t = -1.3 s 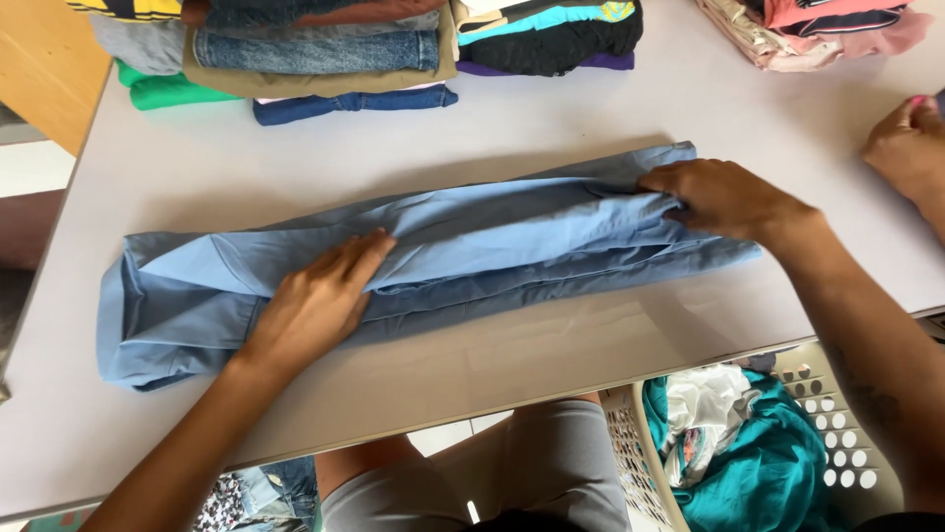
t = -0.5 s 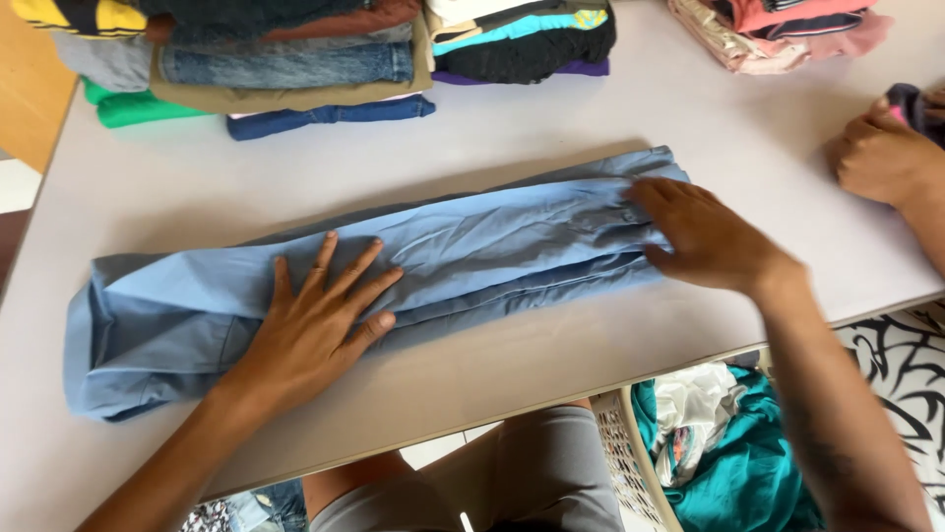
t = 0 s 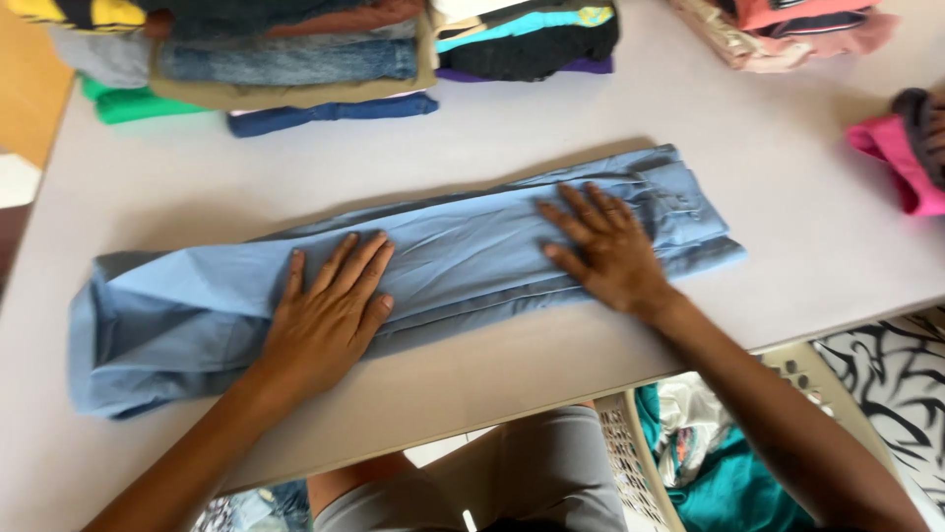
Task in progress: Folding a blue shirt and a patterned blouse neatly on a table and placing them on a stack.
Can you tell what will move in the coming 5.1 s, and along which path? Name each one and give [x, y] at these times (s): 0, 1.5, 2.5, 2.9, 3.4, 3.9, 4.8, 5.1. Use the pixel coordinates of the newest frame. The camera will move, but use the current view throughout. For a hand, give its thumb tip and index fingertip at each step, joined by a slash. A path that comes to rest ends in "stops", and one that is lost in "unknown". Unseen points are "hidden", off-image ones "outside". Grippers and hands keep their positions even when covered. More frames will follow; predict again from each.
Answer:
light blue collared shirt: [406, 278] [386, 283] [389, 278] [404, 283] [416, 275] [432, 260] [381, 239] [402, 237]
left hand: [387, 297]/[389, 249] [246, 273]/[222, 257] [408, 211]/[398, 216] [421, 233]/[417, 203] [406, 295]/[410, 242] [271, 296]/[227, 245] [564, 237]/[567, 193] [571, 235]/[560, 196]
right hand: [544, 253]/[534, 209] [642, 165]/[667, 152] [639, 140]/[643, 148] [595, 192]/[597, 162] [568, 213]/[560, 176] [568, 209]/[562, 170] [644, 190]/[694, 200] [653, 183]/[678, 172]

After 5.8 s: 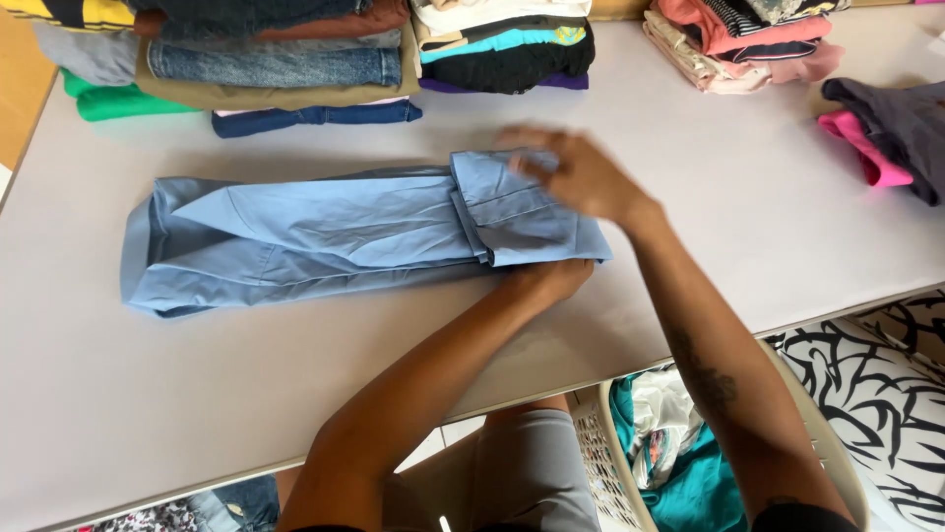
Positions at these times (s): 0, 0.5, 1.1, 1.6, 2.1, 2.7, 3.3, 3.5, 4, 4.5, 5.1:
light blue collared shirt: [369, 229] [367, 216] [350, 212] [338, 205] [355, 225] [429, 216] [365, 217] [359, 212] [367, 218] [370, 226] [368, 236]
left hand: [603, 244]/[591, 251] [583, 250]/[549, 253] [489, 271]/[479, 261] [447, 250]/[472, 214] [456, 293]/[463, 238] [491, 246]/[513, 219] [361, 172]/[465, 178] [361, 198]/[465, 196] [400, 217]/[426, 234] [367, 250]/[365, 236] [345, 235]/[361, 199]
right hand: [515, 155]/[499, 137] [488, 184]/[487, 172] [474, 207]/[460, 181] [460, 239]/[458, 189] [536, 200]/[591, 173] [595, 167]/[590, 139] [439, 169]/[423, 146] [422, 186]/[416, 167] [416, 210]/[407, 185] [407, 209]/[397, 167] [387, 277]/[364, 223]

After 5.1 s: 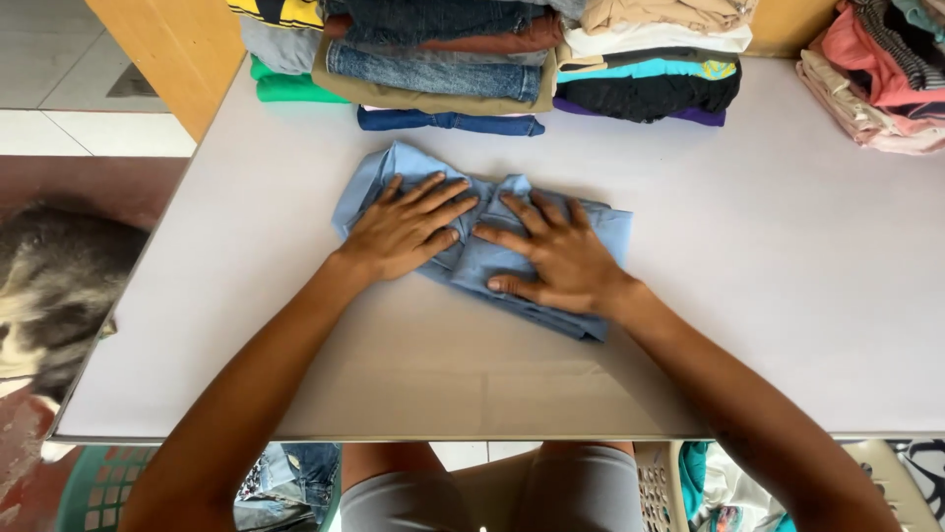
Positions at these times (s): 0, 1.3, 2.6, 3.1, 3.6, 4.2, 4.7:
light blue collared shirt: [475, 239] [484, 246] [493, 242] [507, 243] [508, 244] [517, 250] [521, 246]
left hand: [452, 235]/[472, 203] [458, 238]/[479, 211] [465, 203]/[477, 214] [492, 282]/[481, 229] [565, 313]/[560, 295] [488, 252]/[516, 238] [487, 243]/[512, 211]
right hand: [489, 283]/[476, 227] [480, 297]/[469, 257] [461, 200]/[493, 221] [589, 210]/[590, 211] [587, 208]/[591, 200] [495, 255]/[490, 202] [552, 351]/[520, 269]

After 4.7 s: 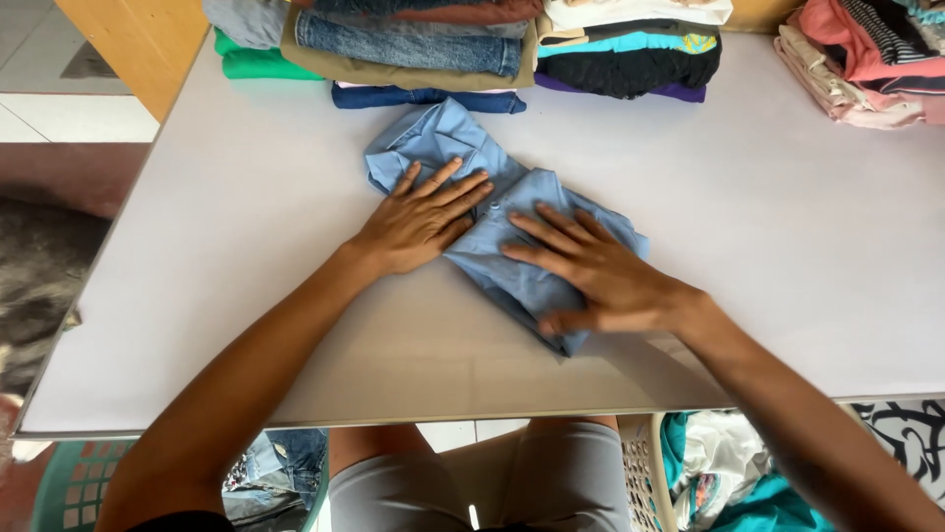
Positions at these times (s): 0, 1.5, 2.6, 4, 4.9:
light blue collared shirt: [502, 222] [429, 203] [501, 185] [494, 230] [482, 219]
left hand: [468, 220]/[493, 188] [416, 174]/[410, 179] [490, 224]/[448, 226] [449, 184]/[413, 144] [531, 310]/[497, 201]
right hand: [534, 326]/[501, 245] [438, 178]/[431, 144] [567, 157]/[574, 165] [506, 172]/[495, 130] [513, 209]/[536, 170]

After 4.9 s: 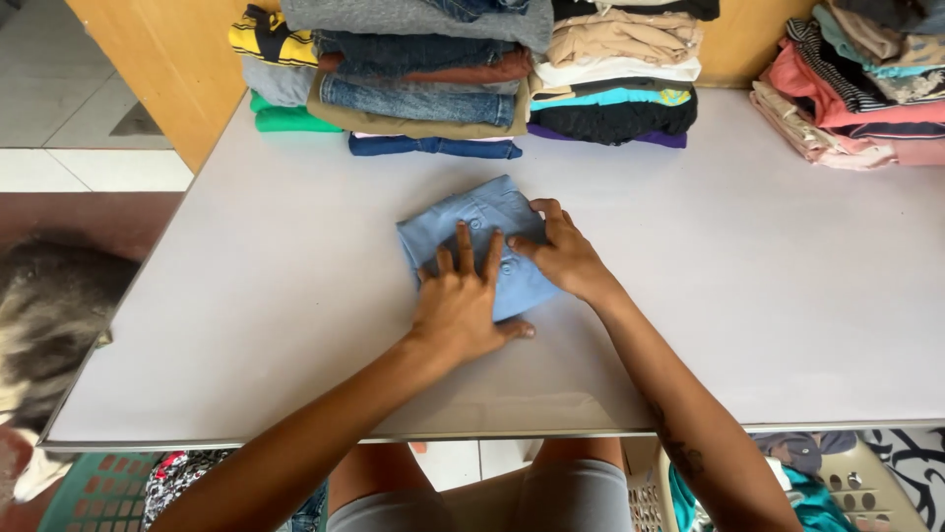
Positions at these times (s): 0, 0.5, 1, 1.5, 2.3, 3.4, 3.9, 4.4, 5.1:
light blue collared shirt: [480, 248] [522, 216] [573, 281] [590, 260] outside outside outside stops
left hand: [528, 334]/[494, 233] [505, 202]/[494, 200] [537, 195]/[498, 195] [564, 234]/[532, 243] outside outside [580, 242]/[615, 226] outside/[334, 530] outside
right hand: [509, 241]/[531, 207] [611, 250]/[643, 167] [640, 281]/[651, 261] [608, 257]/[635, 254] outside outside [576, 287]/[568, 266] outside outside

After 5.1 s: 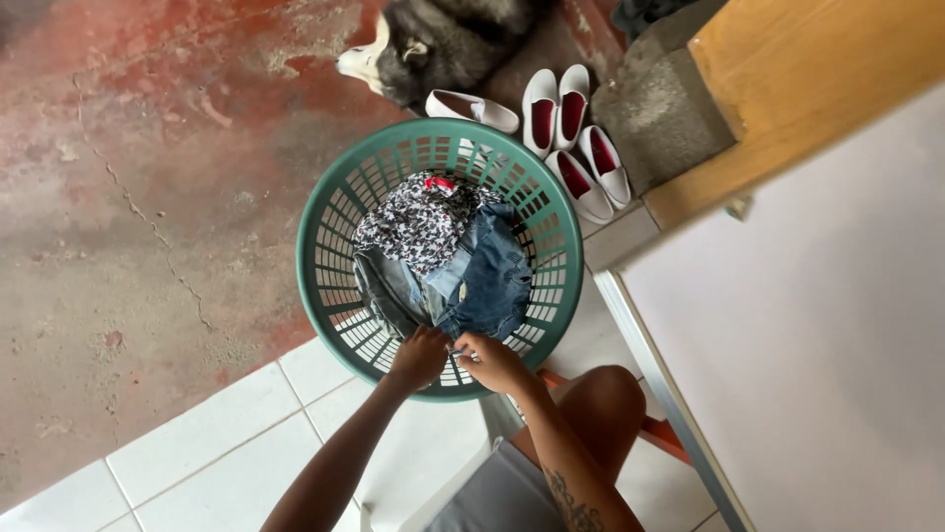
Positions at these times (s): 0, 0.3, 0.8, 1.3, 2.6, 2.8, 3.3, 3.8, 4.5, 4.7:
black and white patterned blouse: [421, 222] [421, 222] [419, 211] [446, 292] outside outside outside outside outside outside
left hand: [441, 348]/[445, 347] [412, 297]/[415, 285] [425, 247]/[425, 244] [403, 369]/[402, 314] outside outside outside outside outside outside
right hand: [457, 359]/[455, 349] [453, 353]/[453, 345] [448, 337]/[450, 328] [457, 330]/[461, 300] outside outside outside outside outside outside

